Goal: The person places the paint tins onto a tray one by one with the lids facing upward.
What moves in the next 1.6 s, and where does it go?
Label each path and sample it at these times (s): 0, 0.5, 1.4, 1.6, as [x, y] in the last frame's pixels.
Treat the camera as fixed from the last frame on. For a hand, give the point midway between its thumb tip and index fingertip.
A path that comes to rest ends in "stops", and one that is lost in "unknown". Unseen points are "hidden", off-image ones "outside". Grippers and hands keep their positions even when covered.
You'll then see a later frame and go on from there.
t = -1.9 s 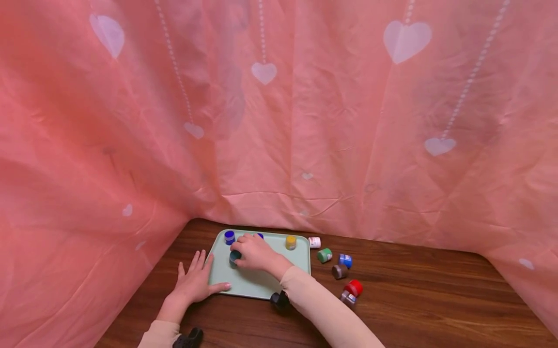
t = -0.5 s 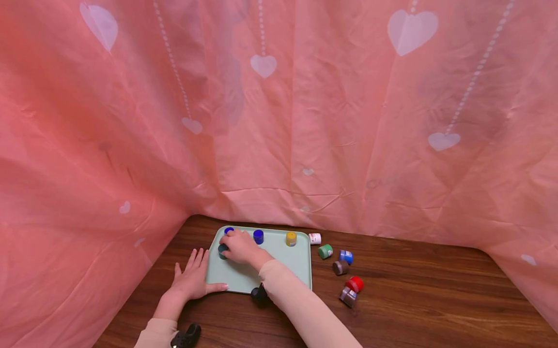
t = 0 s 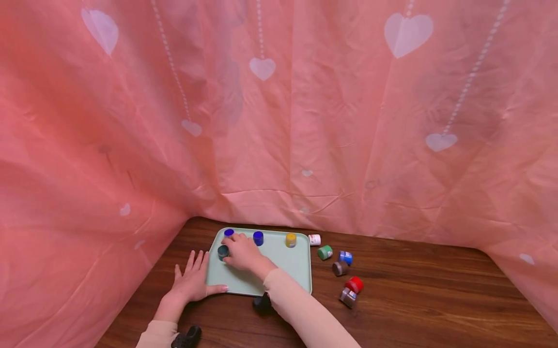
right hand: [228, 251] [240, 258] [275, 274] unknown

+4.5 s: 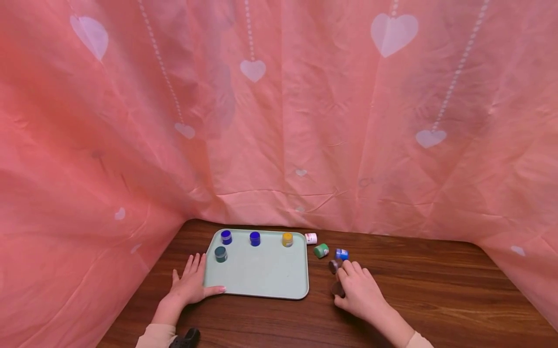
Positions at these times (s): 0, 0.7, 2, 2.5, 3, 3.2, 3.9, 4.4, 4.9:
brown paint tin: [337, 289] [322, 280] [267, 261] [252, 256] stops
right hand: [344, 291] [326, 281] [272, 262] [257, 258] [256, 252] [256, 252] [256, 254] [258, 252] [267, 259]

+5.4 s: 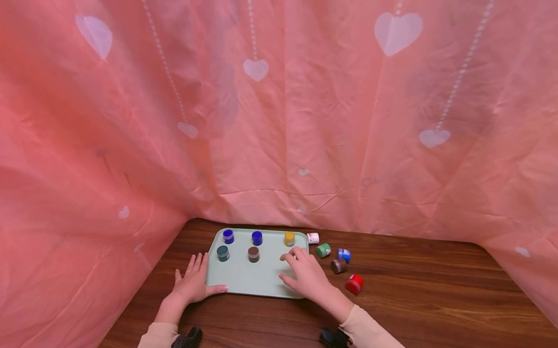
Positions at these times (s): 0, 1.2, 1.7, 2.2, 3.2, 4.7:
red paint tin: [354, 283] [354, 283] [354, 283] [353, 287] [348, 283] [298, 259]
right hand: [285, 268] [343, 282] [357, 284] [360, 284] [353, 285] [302, 261]

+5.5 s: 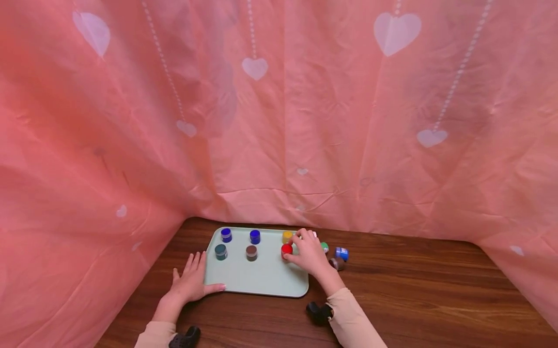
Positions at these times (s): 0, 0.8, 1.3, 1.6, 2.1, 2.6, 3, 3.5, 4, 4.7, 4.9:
brown paint tin: [337, 263] [337, 263] [337, 263] [337, 263] [337, 263] [337, 263] [337, 263] [335, 264] [331, 259] [320, 247] [313, 247]
right hand: [291, 251] [292, 254] [297, 244] [303, 242] [320, 244] [335, 248] [335, 261] [339, 265] [335, 260] [324, 248] [318, 248]

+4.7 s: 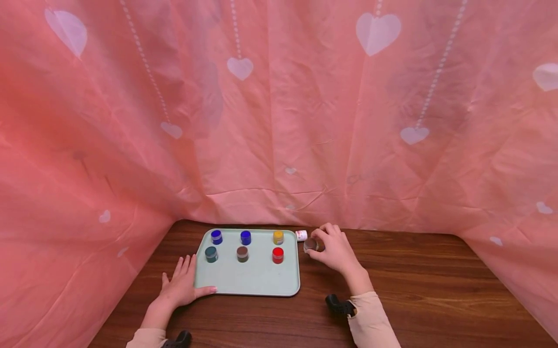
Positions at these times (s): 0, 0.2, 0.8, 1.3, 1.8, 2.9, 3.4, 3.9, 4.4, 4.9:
brown paint tin: [310, 246] [304, 245] [284, 250] [258, 258] [234, 267] [206, 273] stops
right hand: [314, 246] [308, 246] [289, 250] [262, 259] [238, 268] [210, 273] [208, 275] [210, 272] [223, 274] [248, 279]

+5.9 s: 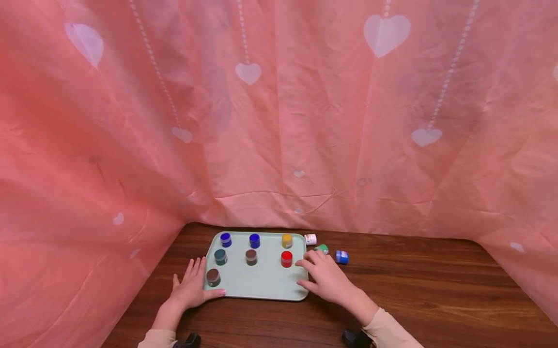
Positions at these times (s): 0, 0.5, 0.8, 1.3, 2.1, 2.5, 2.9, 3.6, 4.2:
bright blue paint tin: [342, 257] [342, 257] [342, 257] [341, 257] [341, 260] [339, 261] [334, 260] [318, 257] [296, 263]
right hand: [302, 274] [320, 261] [329, 257] [341, 255] [344, 262] [342, 263] [338, 261] [322, 259] [301, 266]

